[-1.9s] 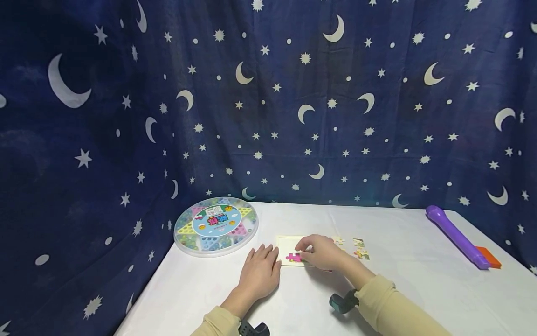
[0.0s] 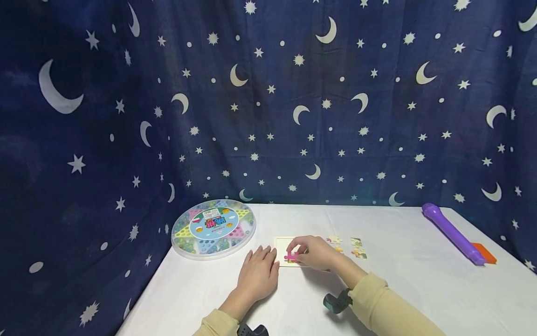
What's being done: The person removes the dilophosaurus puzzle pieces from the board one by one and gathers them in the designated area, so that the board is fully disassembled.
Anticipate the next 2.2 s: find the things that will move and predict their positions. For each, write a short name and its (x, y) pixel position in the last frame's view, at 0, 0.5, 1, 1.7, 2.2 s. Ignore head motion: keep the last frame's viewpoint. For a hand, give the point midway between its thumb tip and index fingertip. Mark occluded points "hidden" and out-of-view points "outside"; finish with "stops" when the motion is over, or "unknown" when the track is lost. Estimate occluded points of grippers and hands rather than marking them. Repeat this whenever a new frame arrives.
pink puzzle piece: (291, 258) (303, 256) (324, 259) (340, 268) (343, 269)
right hand: (295, 258) (311, 257) (330, 261) (348, 268) unknown

